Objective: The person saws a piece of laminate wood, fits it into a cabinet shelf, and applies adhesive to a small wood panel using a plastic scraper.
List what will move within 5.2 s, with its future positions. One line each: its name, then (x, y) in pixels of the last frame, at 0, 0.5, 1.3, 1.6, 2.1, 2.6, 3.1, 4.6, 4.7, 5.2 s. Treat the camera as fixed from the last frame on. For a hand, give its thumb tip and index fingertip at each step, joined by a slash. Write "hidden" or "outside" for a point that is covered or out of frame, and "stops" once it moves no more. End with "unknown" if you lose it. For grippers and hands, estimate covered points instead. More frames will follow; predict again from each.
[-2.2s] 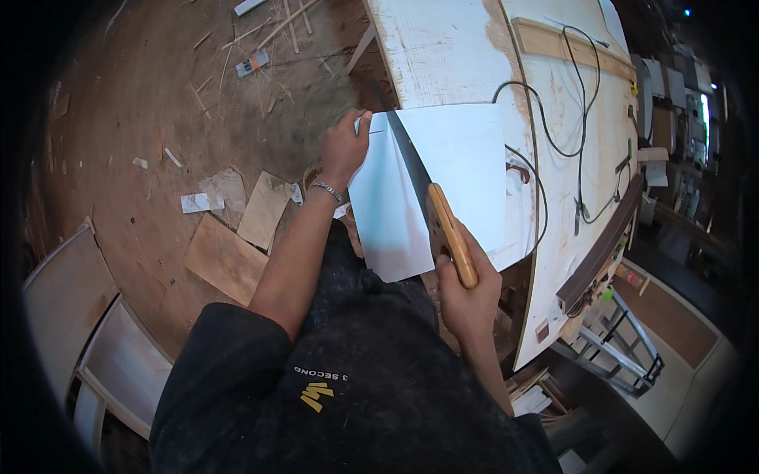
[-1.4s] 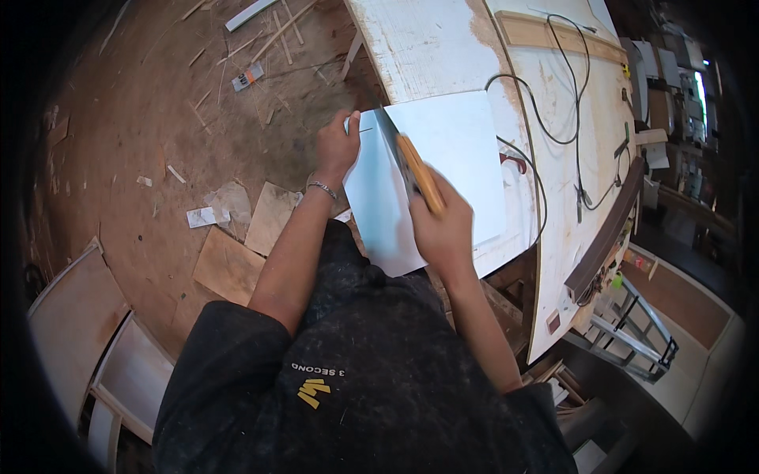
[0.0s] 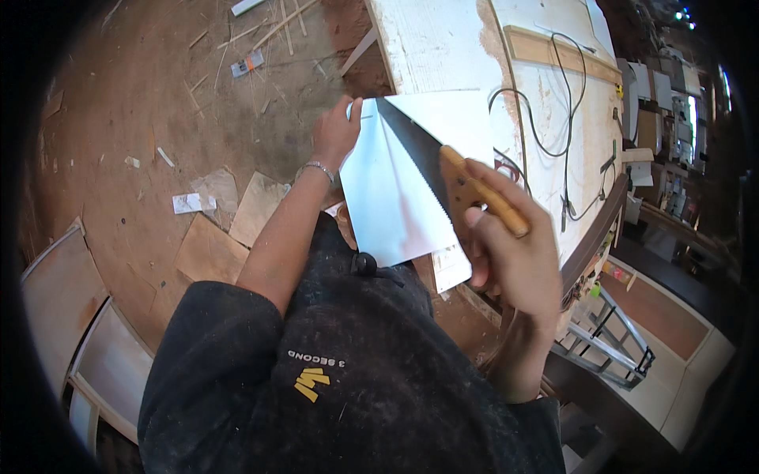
white laminated wood panel: (413, 175) (416, 181) (415, 175) (402, 175) (386, 155) (355, 163) (353, 168) (339, 165) (338, 165) (345, 164)
hand saw with wooden handle: (445, 172) (447, 108) (436, 150) (470, 147) (482, 112) (447, 117) (451, 139) (426, 136) (428, 144) (431, 113)
left hand: (360, 103)/(351, 107) (364, 101)/(356, 106) (365, 99)/(354, 106) (365, 97)/(350, 99) (361, 68)/(352, 61) (387, 75)/(373, 70) (365, 77)/(347, 84) (358, 68)/(341, 78) (358, 69)/(341, 79) (372, 68)/(355, 74)
right hand: (469, 210)/(460, 167) (484, 70)/(467, 69) (476, 176)/(478, 159) (491, 228)/(510, 199) (528, 200)/(533, 165) (466, 181)/(475, 152) (474, 208)/(481, 178) (453, 189)/(455, 156) (454, 206)/(459, 171) (455, 166)/(457, 136)

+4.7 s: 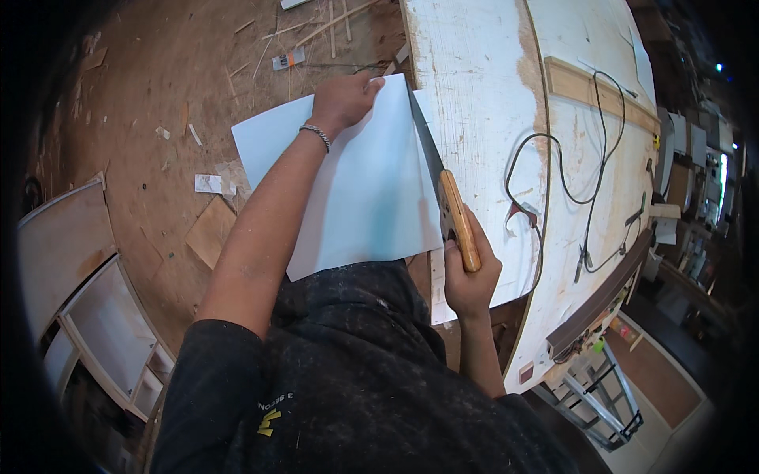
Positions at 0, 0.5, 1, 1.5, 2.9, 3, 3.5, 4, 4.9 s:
white laminated wood panel: (350, 178) (356, 178) (346, 179) (349, 183) (329, 169) (340, 176) (331, 177) (352, 149) (349, 176)
hand saw with wooden handle: (439, 172) (448, 141) (444, 172) (449, 179) (456, 214) (459, 171) (457, 161) (539, 165) (534, 179)
left hand: (383, 82)/(366, 90) (396, 83)/(380, 87) (370, 73)/(352, 79) (392, 82)/(375, 85) (357, 59)/(337, 65) (383, 68)/(360, 70) (384, 66)/(362, 66) (381, 20)/(351, 28) (504, 123)/(459, 89)
right hand: (455, 243)/(467, 206) (463, 200)/(472, 167) (465, 233)/(474, 196) (468, 233)/(480, 195) (466, 267)/(482, 222) (463, 228)/(477, 186) (462, 212)/(478, 166) (503, 214)/(518, 187) (459, 217)/(462, 220)

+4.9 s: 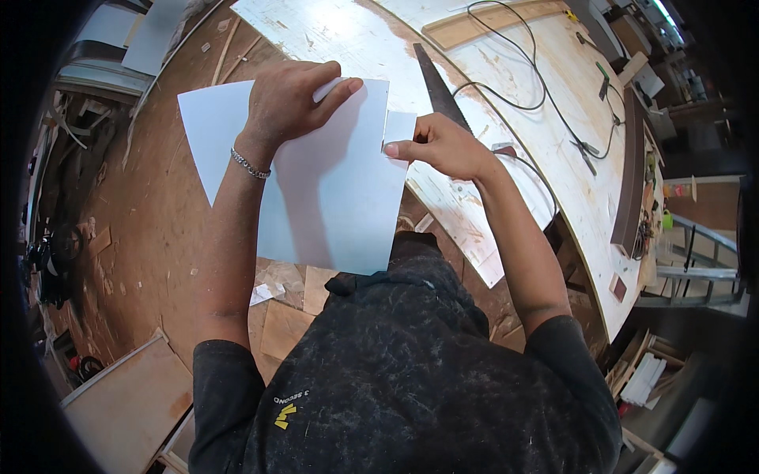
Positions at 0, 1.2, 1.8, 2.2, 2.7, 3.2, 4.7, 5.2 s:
white laminated wood panel: (306, 172) (290, 90) (393, 8) (365, 18) (349, 18) (351, 15) (360, 20) (374, 48)
hand saw with wooden handle: (444, 101) (444, 101) (467, 107) (445, 62) (424, 55) (424, 64) (466, 69) (473, 122)
left hand: (357, 84)/(329, 90) (325, 20)/(288, 25) outside outside outside outside outside outside
right hand: (387, 154)/(404, 161) (430, 184)/(431, 174) (468, 154)/(476, 157) (447, 118)/(472, 104) (428, 103)/(451, 79) (434, 108)/(456, 83) (472, 93)/(496, 75) (460, 159)/(468, 142)

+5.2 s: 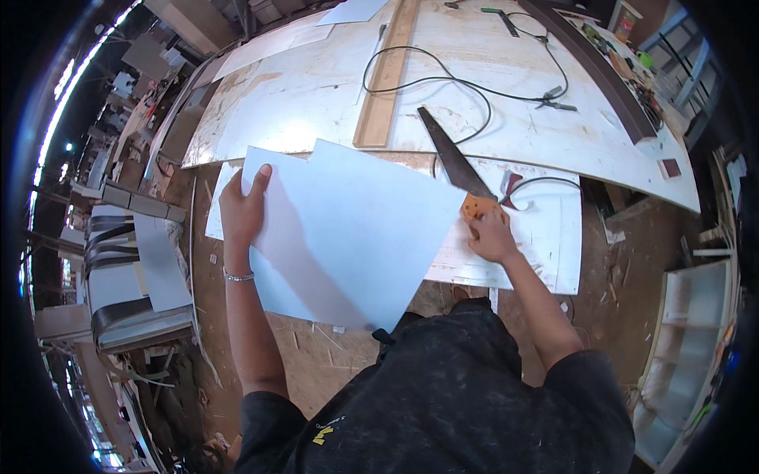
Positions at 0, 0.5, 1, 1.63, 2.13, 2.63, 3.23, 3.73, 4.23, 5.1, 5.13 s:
white laminated wood panel: (344, 231) (459, 317) (620, 437) hidden hidden hidden hidden hidden hidden hidden hidden
hand saw with wooden handle: (460, 172) (442, 139) (442, 139) hidden hidden hidden hidden hidden hidden hidden hidden
left hand: (269, 166)/(258, 168) (497, 245)/(469, 214) (648, 444)/(657, 423) unknown
right hand: (477, 228)/(471, 209) (512, 298)/(530, 277) (628, 455)/(629, 454) unknown

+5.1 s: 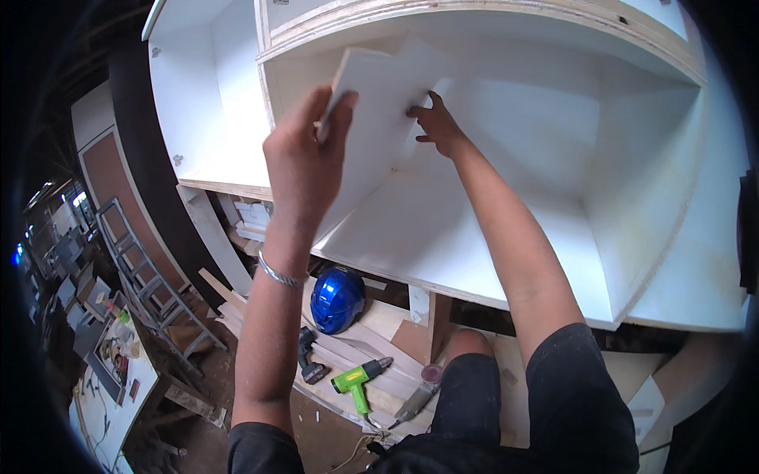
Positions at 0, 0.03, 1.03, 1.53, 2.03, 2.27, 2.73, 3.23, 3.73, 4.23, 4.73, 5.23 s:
white laminated wood panel: (370, 130) (371, 125) (343, 137) (334, 140) (332, 141) (328, 140) (331, 139) (336, 141) (342, 158) (332, 150) (332, 142) (334, 144)
left hand: (353, 104)/(340, 93) (351, 95)/(339, 87) (305, 88)/(283, 81) (285, 94)/(262, 80) (290, 100)/(262, 77) (285, 100)/(256, 78) (284, 102)/(258, 77) (303, 109)/(261, 80) (317, 144)/(264, 115) (320, 215)/(279, 203) (332, 233)/(318, 238) (311, 159)/(271, 147)
right hand: (407, 114)/(430, 97) (406, 113)/(429, 95) (359, 105)/(381, 89) (347, 111)/(369, 89) (331, 80)/(356, 56) (329, 76)/(355, 55) (364, 106)/(383, 92) (349, 94)/(371, 70) (361, 112)/(387, 95) (362, 112)/(389, 105) (364, 115)/(392, 115) (363, 118)/(389, 114)

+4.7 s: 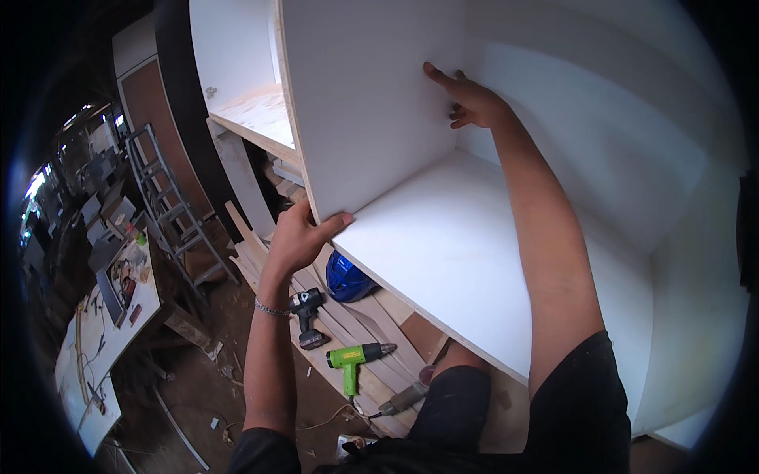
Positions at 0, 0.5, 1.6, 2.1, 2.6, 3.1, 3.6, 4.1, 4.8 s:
white laminated wood panel: (374, 95) (375, 97) (377, 97) (371, 100) (380, 100) (364, 107) (394, 109) (477, 211) (437, 429)
left hand: (350, 217)/(334, 215) (335, 115)/(281, 92) (332, 108)/(285, 78) (325, 106)/(288, 80) (327, 106)/(281, 74) (364, 150)/(308, 96) (377, 192)/(359, 152) (399, 328)/(394, 273) (315, 312)/(315, 294)
right hand: (424, 68)/(461, 76) (423, 72)/(457, 74) (375, 68)/(408, 7) (341, 77)/outside (375, 53)/outside (293, 64)/(380, 3) (379, 30)/(432, 23) (612, 185)/(605, 187) outside

